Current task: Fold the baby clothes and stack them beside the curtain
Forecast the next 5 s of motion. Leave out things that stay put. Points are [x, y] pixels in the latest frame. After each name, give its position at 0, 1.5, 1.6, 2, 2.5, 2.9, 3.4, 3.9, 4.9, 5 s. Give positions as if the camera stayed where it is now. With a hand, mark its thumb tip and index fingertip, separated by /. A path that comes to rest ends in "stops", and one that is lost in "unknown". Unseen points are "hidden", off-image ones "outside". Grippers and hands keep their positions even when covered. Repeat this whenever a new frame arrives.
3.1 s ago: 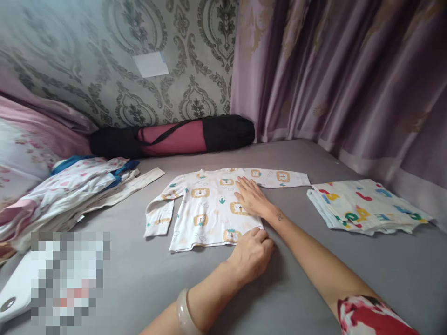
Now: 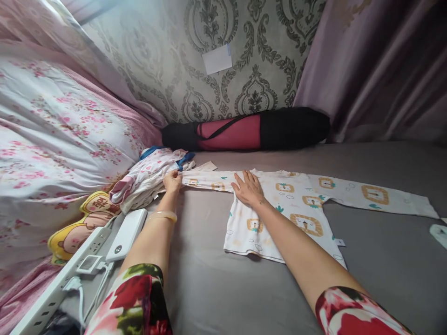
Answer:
left hand: [183, 175]/[183, 174] [229, 186]/[228, 188] [231, 187]/[229, 189] [230, 198]/[227, 193] [233, 220]/[227, 213] [232, 236]/[229, 220] [231, 241]/[231, 234] [225, 243]/[225, 242] [259, 207]/[248, 193] [259, 207]/[247, 193]
right hand: [233, 184]/[236, 175] [233, 184]/[237, 175] [233, 185]/[237, 175] [233, 185]/[236, 176] [266, 283]/[251, 253] [337, 255]/[346, 264] [341, 262]/[332, 246] [350, 271]/[331, 249] [286, 223]/[291, 206] [295, 223]/[303, 207]

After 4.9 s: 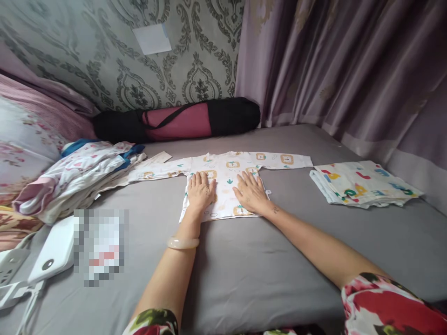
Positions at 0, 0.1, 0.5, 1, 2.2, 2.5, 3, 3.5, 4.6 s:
left hand: [214, 182]/[204, 173] [213, 182]/[203, 173] [220, 185]/[211, 176] [220, 187]/[212, 177] [218, 185]/[205, 176] [218, 188]/[202, 177] [221, 186]/[204, 180] [192, 191]/[196, 194] [213, 185]/[207, 175]
right hand: [235, 188]/[238, 176] [240, 187]/[246, 175] [226, 176]/[229, 166] [226, 159]/[230, 153] [235, 159]/[246, 152] [202, 172]/[200, 167] [198, 165]/[201, 157] [181, 172]/[190, 162] [234, 176]/[234, 165]

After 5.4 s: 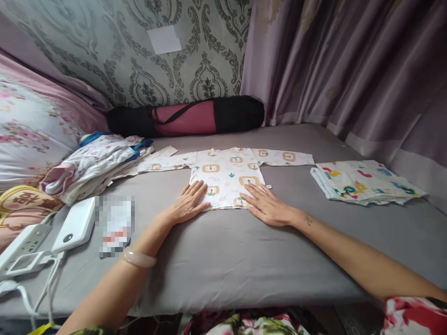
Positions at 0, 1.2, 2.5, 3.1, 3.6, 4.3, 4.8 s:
left hand: [208, 204]/[207, 186] [248, 173]/[247, 165] [249, 159]/[253, 157] [261, 164]/[256, 152] [261, 159]/[253, 149] [214, 146]/[218, 152] [214, 153]/[212, 153]
right hand: [251, 210]/[241, 196] [270, 160]/[266, 167] unknown

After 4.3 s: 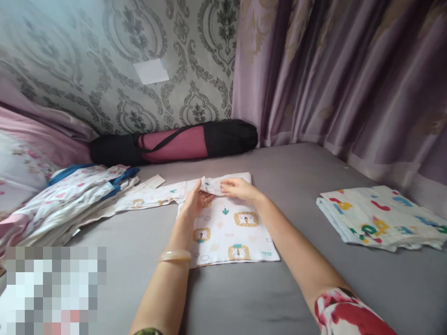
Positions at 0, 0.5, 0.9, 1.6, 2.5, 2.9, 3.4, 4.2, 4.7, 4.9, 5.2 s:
right hand: [219, 187]/[219, 185] [254, 173]/[250, 170] [235, 184]/[242, 175] [235, 184]/[242, 175] [223, 186]/[227, 176] [223, 188]/[227, 178] [194, 185]/[200, 175] [192, 187]/[196, 178] [200, 192]/[202, 182] [208, 192]/[209, 183] [210, 195]/[209, 185]

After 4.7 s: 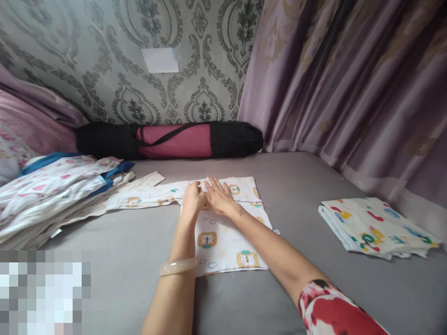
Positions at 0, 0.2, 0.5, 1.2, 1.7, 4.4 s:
left hand: [198, 189]/[201, 183] [206, 193]/[209, 181] [210, 200]/[212, 187] [210, 194]/[209, 187] [208, 193]/[207, 185] [136, 184]/[133, 187]
right hand: [205, 193]/[206, 182] [214, 194]/[214, 184] [215, 197]/[213, 186] [228, 189]/[236, 180] [238, 185]/[246, 177] [174, 209]/[174, 210]

